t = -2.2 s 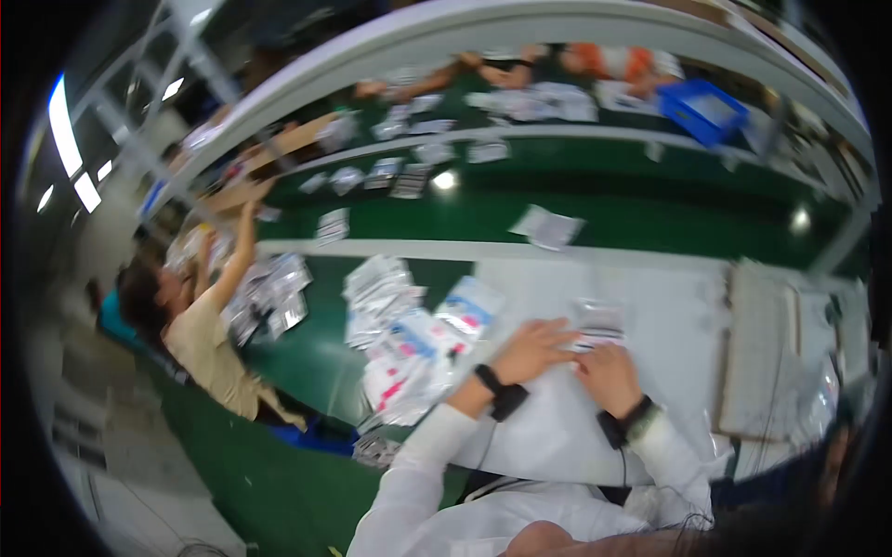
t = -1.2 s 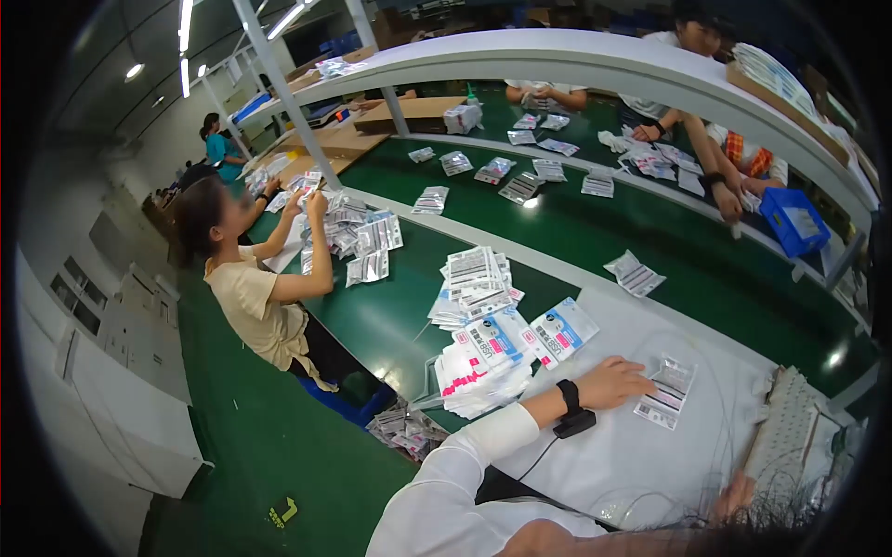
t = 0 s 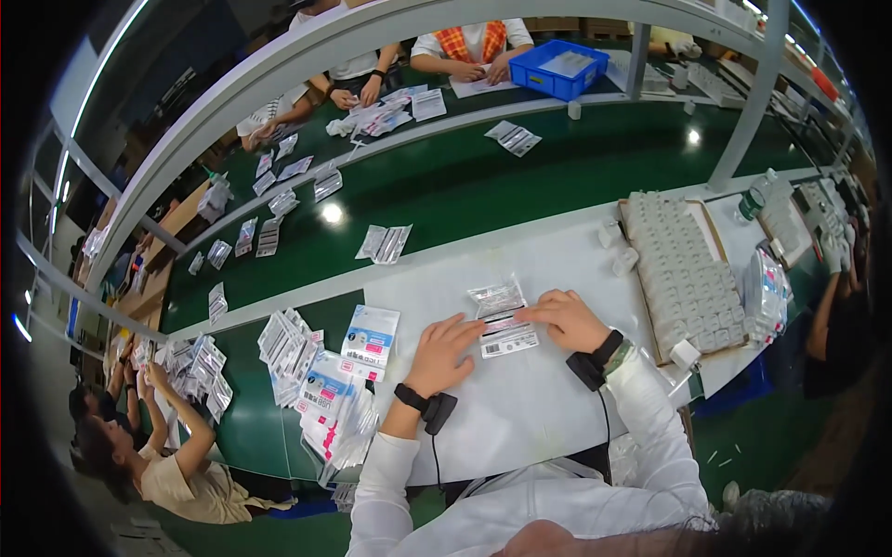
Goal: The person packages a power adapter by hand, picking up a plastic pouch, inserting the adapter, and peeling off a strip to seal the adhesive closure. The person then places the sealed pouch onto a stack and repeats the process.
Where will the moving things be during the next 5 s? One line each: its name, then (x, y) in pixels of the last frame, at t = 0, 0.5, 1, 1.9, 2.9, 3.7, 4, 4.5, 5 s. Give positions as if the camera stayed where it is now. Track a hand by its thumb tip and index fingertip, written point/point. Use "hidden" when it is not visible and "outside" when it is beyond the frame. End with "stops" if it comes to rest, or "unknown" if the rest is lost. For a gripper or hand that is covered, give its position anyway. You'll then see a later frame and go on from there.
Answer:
printed plastic pouch: (503, 316) (501, 312) (426, 239) stops
printed plastic pouch: (369, 340) (369, 340) (369, 340) (474, 315) (500, 318) (500, 316) (507, 318) (504, 315) (500, 317)
white power adapter: (609, 234) (609, 234) (609, 234) (609, 234) (609, 234) (617, 211) (515, 302) (516, 341) (518, 331)
left hand: (472, 357)/(484, 327) (486, 345)/(485, 321) (464, 340)/(466, 326) (447, 312)/(446, 302) (501, 380)/(512, 365) (487, 331)/(500, 314) (499, 333)/(507, 317) (501, 328)/(508, 314) (508, 321)/(511, 313)
right hand: (554, 324)/(520, 316) (532, 333)/(522, 305) (556, 309)/(542, 295) (488, 304)/(485, 278) (514, 348)/(482, 301) (601, 232)/(597, 231) (535, 314)/(508, 292) (531, 355)/(508, 337) (529, 348)/(520, 328)

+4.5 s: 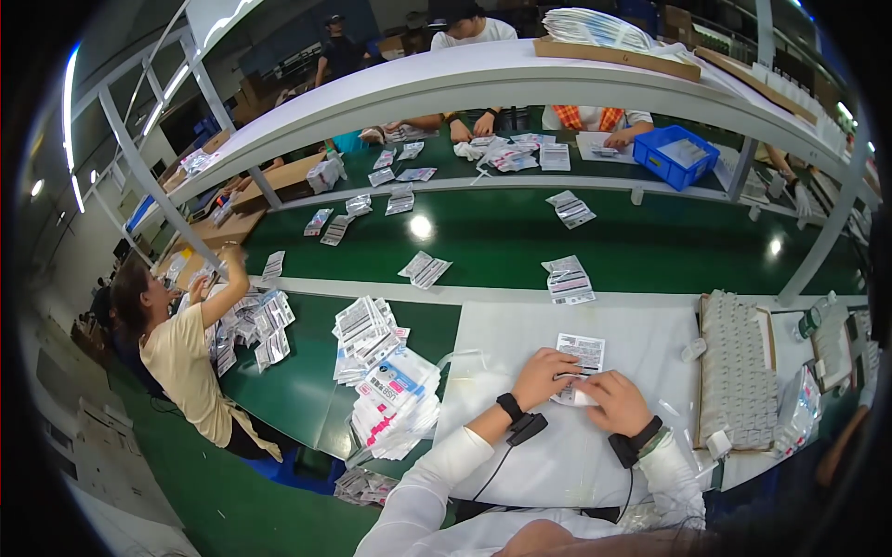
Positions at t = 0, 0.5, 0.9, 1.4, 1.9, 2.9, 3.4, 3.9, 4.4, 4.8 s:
printed plastic pouch: (577, 368) (576, 368) (577, 363) (578, 363) (604, 363) (617, 358) (613, 359) (632, 364) (632, 361) (629, 352)
left hand: (568, 380)/(578, 369) (577, 375)/(582, 368) (577, 378)/(588, 365) (574, 368)/(581, 359) (586, 355)/(588, 345) (561, 410)/(579, 389) (562, 412)/(574, 393) (559, 411)/(577, 388) (561, 409)/(580, 374) (566, 406)/(580, 374)
right hand: (588, 410)/(576, 387) (587, 403)/(588, 383) (582, 383)/(598, 361) (592, 381)/(596, 363) (593, 385)/(594, 364) (616, 388)/(615, 375) (574, 401)/(580, 396) (676, 517)/(678, 514) (676, 485)/(669, 474) (636, 391)/(621, 371)

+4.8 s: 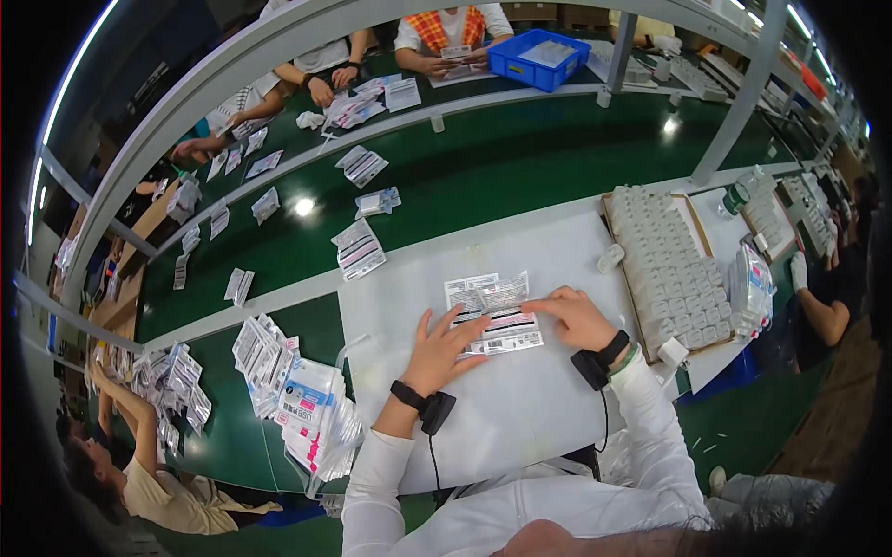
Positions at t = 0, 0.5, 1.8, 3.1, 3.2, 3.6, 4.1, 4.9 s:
printed plastic pouch: (506, 313) (512, 313) (410, 228) stops
white power adapter: (610, 258) (610, 258) (610, 258) (510, 307) (482, 338) (483, 336) hidden hidden
left hand: (482, 359)/(485, 322) (486, 338)/(487, 314) (479, 328)/(479, 316) (463, 328)/(472, 314) (467, 329)/(474, 314) (470, 321)/(475, 311) (473, 322)/(479, 306) (472, 295)/(470, 287)
right hand: (555, 320)/(528, 304) (532, 327)/(521, 301) (488, 310)/(467, 297) (519, 305)/(505, 293) (499, 337)/(483, 318) (500, 357)/(479, 340) (490, 315)/(487, 295) (494, 319)/(487, 303)

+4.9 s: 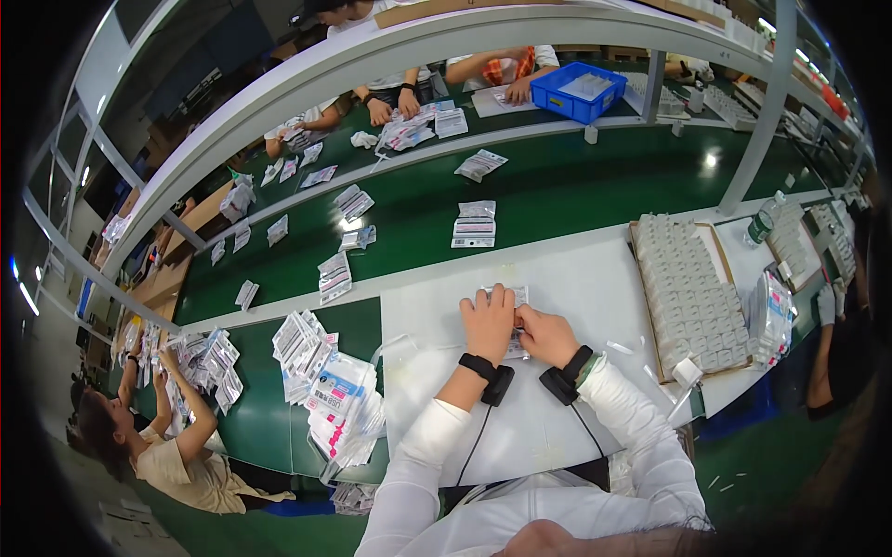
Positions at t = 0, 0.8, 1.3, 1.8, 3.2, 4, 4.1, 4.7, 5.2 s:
printed plastic pouch: (506, 320) (507, 319) (508, 322) (504, 320) (504, 317) (492, 272) (480, 236) (498, 221) (498, 221)
printed plastic pouch: (339, 389) (339, 389) (339, 389) (339, 389) (339, 389) (339, 389) (350, 382) (490, 335) (507, 331)
left hand: (507, 310)/(505, 302) (474, 351)/(488, 328) (476, 356)/(493, 339) (487, 369)/(495, 348) (489, 348)/(491, 329) (387, 364)/(380, 347) (358, 383)/(349, 372) (499, 347)/(494, 336) (508, 368)/(514, 347)
right hand: (525, 334)/(520, 319) (535, 344)/(522, 321) (541, 334)/(534, 324) (497, 358)/(502, 351) (539, 333)/(527, 312) (526, 268)/(507, 232) (521, 251)/(515, 211) (502, 319)/(500, 301) (522, 309)/(519, 272)

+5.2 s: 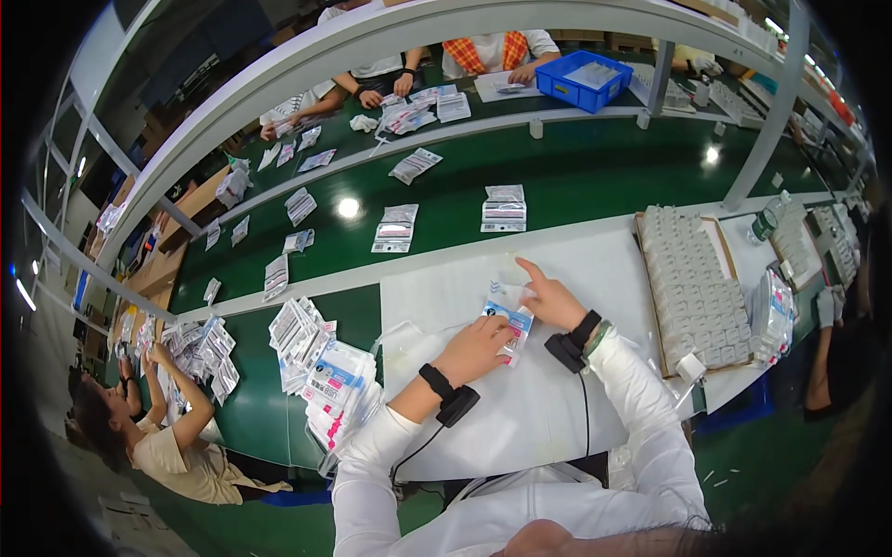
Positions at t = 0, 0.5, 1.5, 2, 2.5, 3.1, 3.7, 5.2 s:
printed plastic pouch: (505, 323) (504, 303) (514, 324) (510, 329) (517, 320) (524, 324) (520, 319) (524, 326)
white power adapter: (690, 368) (690, 368) (690, 368) (690, 368) (685, 349) (627, 359) (534, 342) hidden
left hand: (505, 361)/(511, 340) (519, 330)/(506, 300) (518, 350)/(517, 344) (503, 346)/(514, 334) (502, 334)/(520, 320) (511, 339)/(526, 324) (524, 332)/(528, 322) (496, 361)/(507, 335)
right hand: (520, 301)/(518, 263) (511, 299)/(512, 262) (523, 336)/(503, 309) (527, 368)/(491, 305) (675, 354)/(692, 330) (633, 371)/(631, 341) (537, 353)/(540, 326) (552, 344)/(539, 328)

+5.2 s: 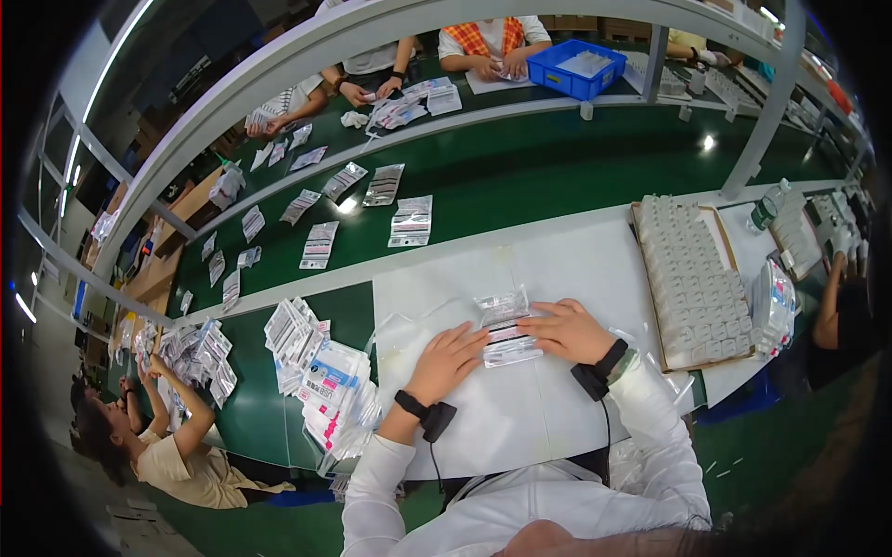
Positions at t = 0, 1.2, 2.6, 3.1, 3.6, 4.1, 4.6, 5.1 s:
printed plastic pouch: (506, 327) (506, 329) (510, 323) (507, 305) (512, 198) stops
printed plastic pouch: (333, 377) (333, 377) (333, 377) (333, 377) (334, 366) (515, 326) stops
left hand: (478, 363)/(488, 336) (486, 382)/(497, 352) (485, 352)/(488, 336) (409, 358)/(404, 343) (365, 358)/(354, 345) (503, 327)/(500, 303) (513, 364)/(520, 355) (502, 341)/(513, 333)
right hand: (536, 345)/(521, 329) (574, 374)/(578, 368) (550, 336)/(534, 323) (525, 286)/(496, 253) (524, 311)/(523, 264) (530, 320)/(536, 265) (532, 344)/(508, 308) (535, 366)/(510, 304)

